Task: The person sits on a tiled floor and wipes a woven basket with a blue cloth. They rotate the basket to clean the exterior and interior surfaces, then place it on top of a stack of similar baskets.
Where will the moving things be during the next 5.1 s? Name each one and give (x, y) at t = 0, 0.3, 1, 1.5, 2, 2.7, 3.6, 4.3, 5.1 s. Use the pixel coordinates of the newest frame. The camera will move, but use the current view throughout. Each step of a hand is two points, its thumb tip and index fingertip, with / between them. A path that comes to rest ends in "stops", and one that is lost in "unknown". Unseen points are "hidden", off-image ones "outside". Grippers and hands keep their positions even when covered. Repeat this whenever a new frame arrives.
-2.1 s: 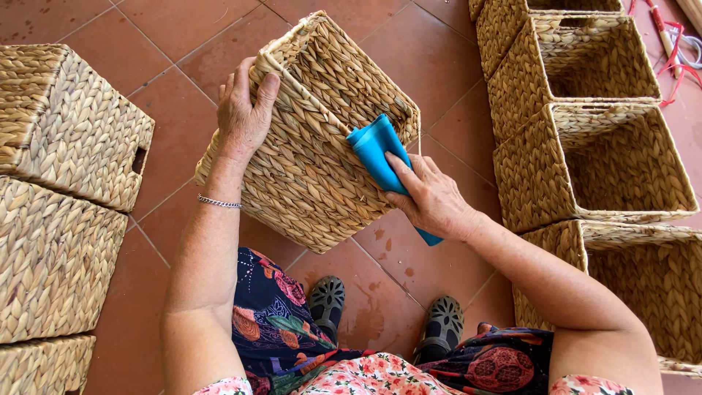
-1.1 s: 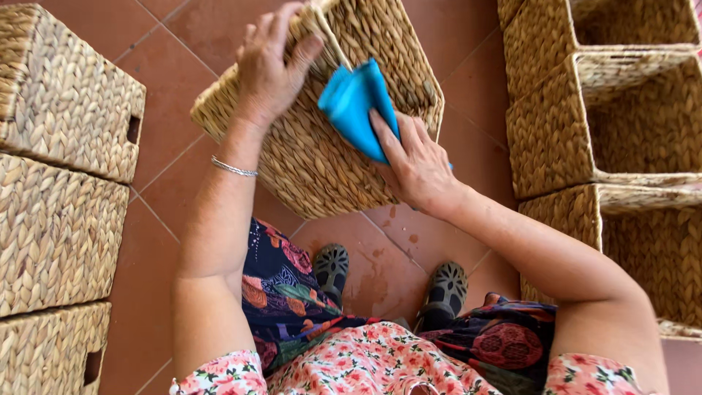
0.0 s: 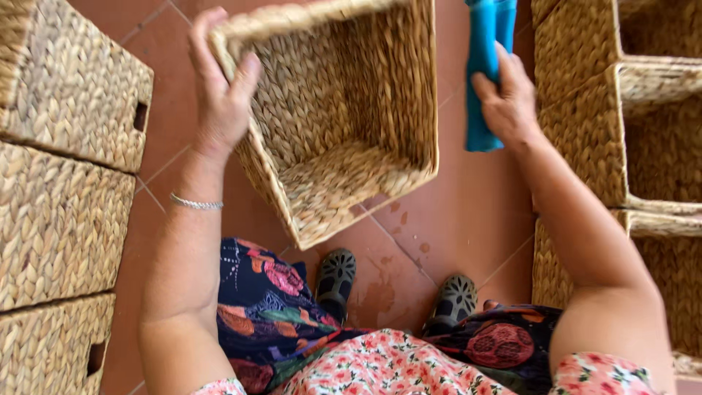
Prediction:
woven basket: (331, 113) (332, 119) (342, 126) (352, 126) (342, 126) (335, 122) hidden (335, 139) (332, 139)
blue cloth: (488, 71) (453, 130) (460, 133) (461, 172) (446, 106) (478, 186) (490, 140) (444, 134) (434, 136)
left hand: (253, 58)/(220, 20) (258, 52)/(232, 16) (300, 64)/(274, 19) (325, 66)/(306, 22) (293, 64)/(269, 18) (273, 57)/(247, 14) unknown
right hand: (472, 84)/(481, 52) (441, 138)/(446, 111) (444, 145)/(465, 106) (446, 165)/(455, 149) (438, 130)/(452, 87) (475, 184)/(472, 164) (481, 146)/(480, 130) (448, 150)/(443, 127) (435, 160)/(434, 126)

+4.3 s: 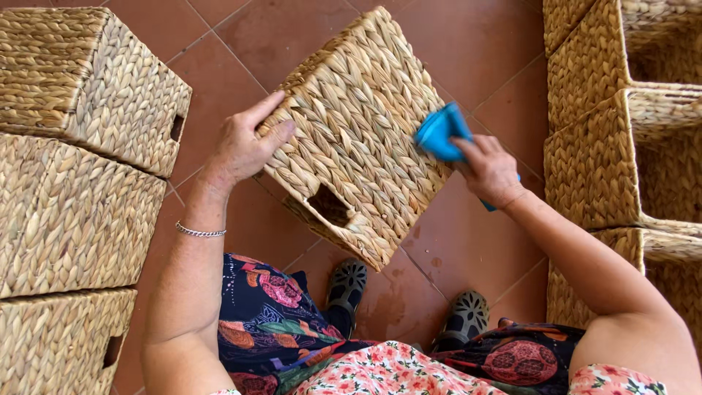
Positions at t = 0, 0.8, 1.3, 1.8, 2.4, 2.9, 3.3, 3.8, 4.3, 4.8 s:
blue cloth: (452, 145) (442, 146) (366, 128) (367, 135) (367, 129) stops
left hand: (292, 127)/(278, 95) (293, 110)/(284, 86) (292, 110)/(279, 86) (290, 113)/(279, 88) (289, 107)/(279, 85) stops
right hand: (456, 160)/(451, 138) (444, 169)/(443, 137) (382, 157)/(377, 120) (373, 166)/(368, 128) (374, 161)/(367, 122) (375, 158)/(370, 119) stops

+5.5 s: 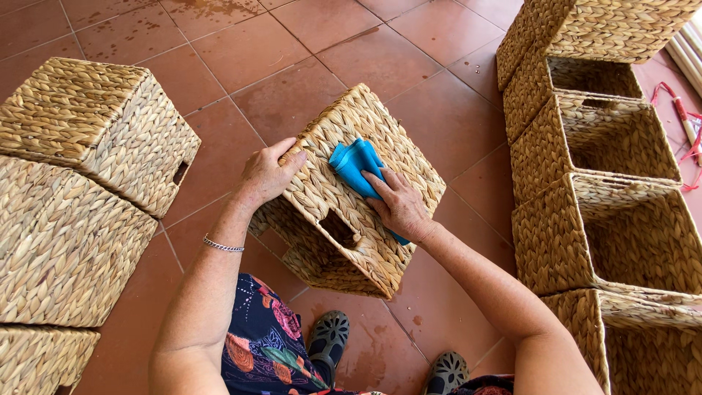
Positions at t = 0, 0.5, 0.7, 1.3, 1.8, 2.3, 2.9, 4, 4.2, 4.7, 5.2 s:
blue cloth: (364, 179) (392, 183) (401, 184) (428, 203) (379, 206) (408, 187) (418, 224) (424, 194) (393, 204) stops
left hand: (303, 154)/(295, 141) (303, 154)/(296, 142) (304, 155)/(298, 142) (302, 152)/(296, 141) (303, 153)/(295, 140) (307, 160)/(294, 144) (305, 162)/(295, 143) (311, 160)/(298, 143) stops
right hand: (368, 201)/(365, 172) (395, 199)/(393, 174) (396, 201)/(397, 175) (424, 218)/(419, 193) (394, 235)/(380, 205) (413, 216)/(406, 190) (430, 245)/(415, 221) (431, 219)/(423, 192) (408, 229)/(395, 202) (408, 237)/(395, 209) (411, 236)/(394, 208)

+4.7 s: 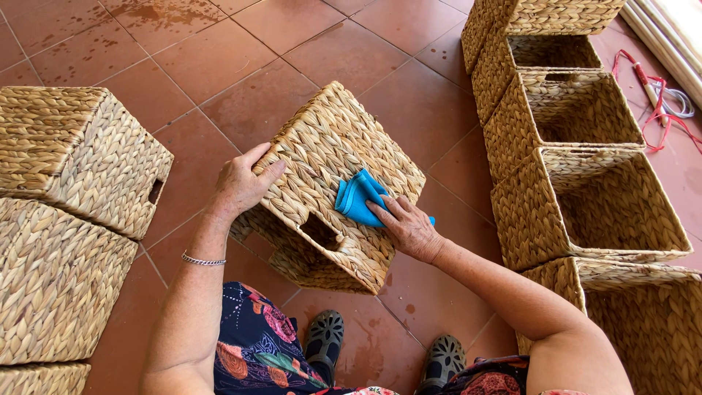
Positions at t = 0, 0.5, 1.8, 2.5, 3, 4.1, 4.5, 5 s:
blue cloth: (370, 202) (369, 200) (370, 197) (369, 197) (368, 197) (330, 179) (339, 182) (338, 180)
left hand: (283, 165)/(269, 145) (283, 164)/(269, 146) (283, 163)/(267, 145) (282, 162)/(266, 144) (280, 162)/(265, 145) (265, 163)/(253, 146) stops
right hand: (386, 230)/(369, 203) (389, 228)/(369, 202) (387, 224)/(369, 198) (388, 223)/(368, 197) (385, 220)/(366, 194) (340, 206)/(331, 177) (348, 209)/(338, 179) (348, 208)/(338, 179)

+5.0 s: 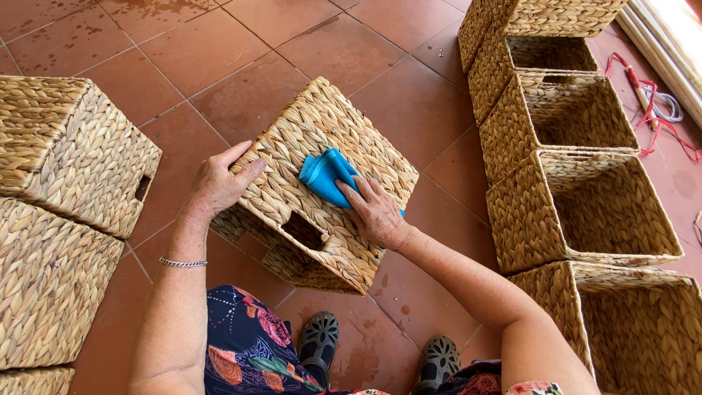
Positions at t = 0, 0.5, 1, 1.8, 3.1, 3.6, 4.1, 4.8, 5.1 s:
blue cloth: (338, 182) (337, 180) (362, 168) (336, 184) (332, 188) stops
right hand: (347, 211)/(339, 181) (349, 208)/(340, 178) (363, 190)/(360, 163) (345, 212)/(336, 181) (340, 215)/(332, 185) (340, 213)/(330, 184) stops

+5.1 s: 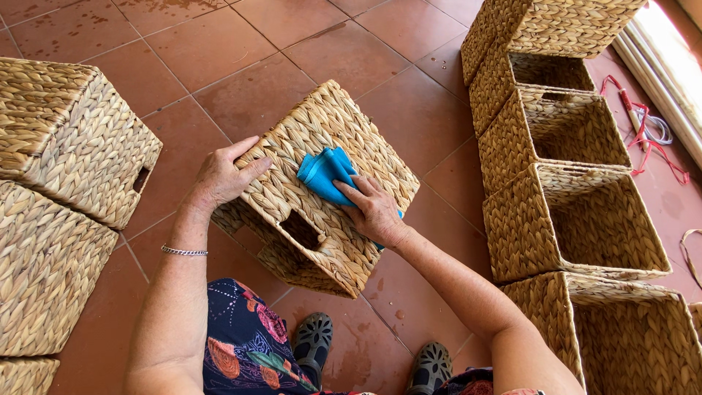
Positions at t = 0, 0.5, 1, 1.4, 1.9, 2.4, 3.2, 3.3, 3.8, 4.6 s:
woven basket: (318, 190) (320, 190) (322, 193) (319, 184) (309, 182) (318, 186) (324, 186) (319, 183) (313, 184) (337, 190)
blue cloth: (336, 183) (336, 181) (337, 184) (383, 178) (377, 153) (366, 131) (374, 200) (318, 243) (346, 214) (321, 199)
left hand: (270, 162)/(255, 139) (272, 163)/(259, 140) (274, 164)/(260, 141) (270, 160)/(258, 140) (249, 167)/(243, 147) (264, 174)/(259, 149) (263, 153)/(257, 137) (261, 148)/(257, 133) (247, 151)/(245, 136) (286, 153)/(281, 137)
right hand: (344, 209)/(335, 183) (343, 209)/(336, 180) (345, 212)/(337, 185) (375, 196)/(375, 173) (374, 173)/(373, 148) (365, 158)/(365, 131) (377, 234)/(375, 207) (346, 270)/(334, 240) (364, 243)/(351, 217) (340, 220)/(331, 198)

